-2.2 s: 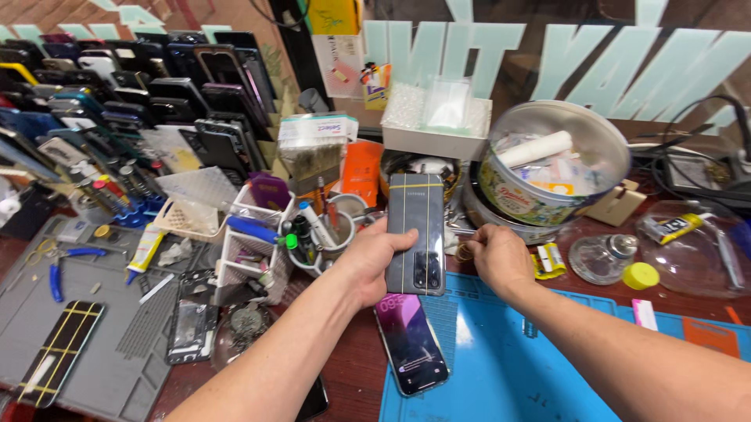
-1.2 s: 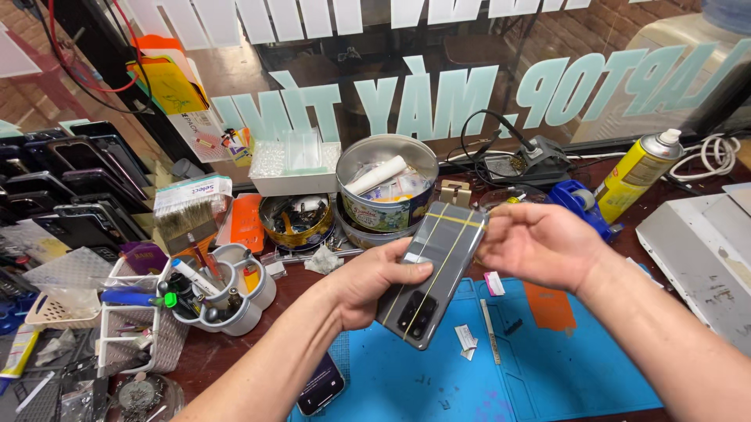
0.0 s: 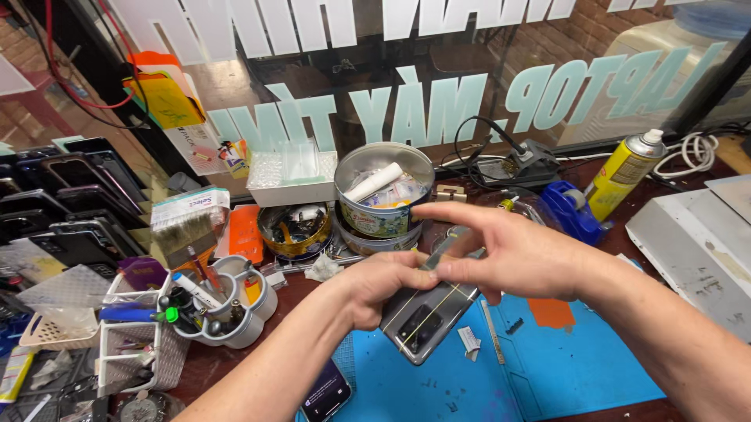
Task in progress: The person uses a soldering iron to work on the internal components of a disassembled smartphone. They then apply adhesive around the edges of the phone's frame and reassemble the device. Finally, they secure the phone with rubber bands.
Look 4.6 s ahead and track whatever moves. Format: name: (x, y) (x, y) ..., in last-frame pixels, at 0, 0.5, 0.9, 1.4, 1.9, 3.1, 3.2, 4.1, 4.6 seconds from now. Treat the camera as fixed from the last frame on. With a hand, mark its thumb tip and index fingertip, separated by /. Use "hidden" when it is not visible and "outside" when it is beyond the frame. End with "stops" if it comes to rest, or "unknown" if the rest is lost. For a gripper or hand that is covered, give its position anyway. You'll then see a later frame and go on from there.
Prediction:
gray Samsung smartphone: (434, 299) (438, 263) (458, 265) (452, 300) (338, 343) (450, 323) (471, 318) (510, 324) (495, 280)
yellow rubber band: (455, 264) (445, 250) (459, 251) (449, 310) (337, 339) (447, 326) (468, 322) (500, 327) (495, 275)
yellow rubber band: hidden hidden hidden hidden (356, 273) (461, 243) (482, 241) (552, 289) (504, 223)
left hand: (433, 274)/(437, 273) (434, 247)/(441, 245) (436, 241)/(451, 245) (435, 287)/(429, 251) (333, 298)/(343, 300) (470, 275)/(459, 245) (490, 271)/(478, 242) (536, 275)/(537, 281) (486, 222)/(487, 226)
right hand: (444, 278)/(420, 212) (484, 239)/(492, 237) (486, 245)/(469, 257) (473, 281)/(458, 258) (364, 282)/(362, 274) (467, 232)/(466, 235) (490, 234)/(485, 238) (555, 189)/(508, 198) (543, 228)/(519, 209)

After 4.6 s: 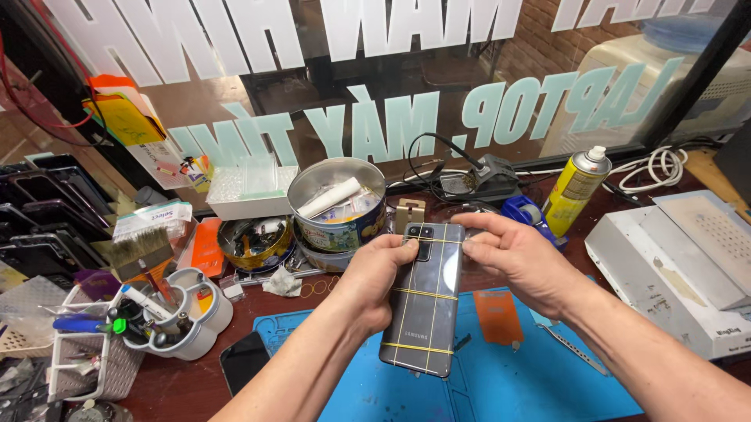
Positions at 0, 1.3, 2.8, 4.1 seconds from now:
gray Samsung smartphone: (425, 299) (401, 300) (245, 290) outside
yellow rubber band: (425, 293) (401, 299) (245, 290) outside
yellow rubber band: (438, 240) (395, 239) (243, 234) (24, 420)
left hand: (417, 240)/(421, 243) (369, 237)/(378, 227) (245, 297)/(259, 268) outside
right hand: (473, 247)/(458, 226) (415, 238)/(409, 228) (263, 273)/(252, 290) outside

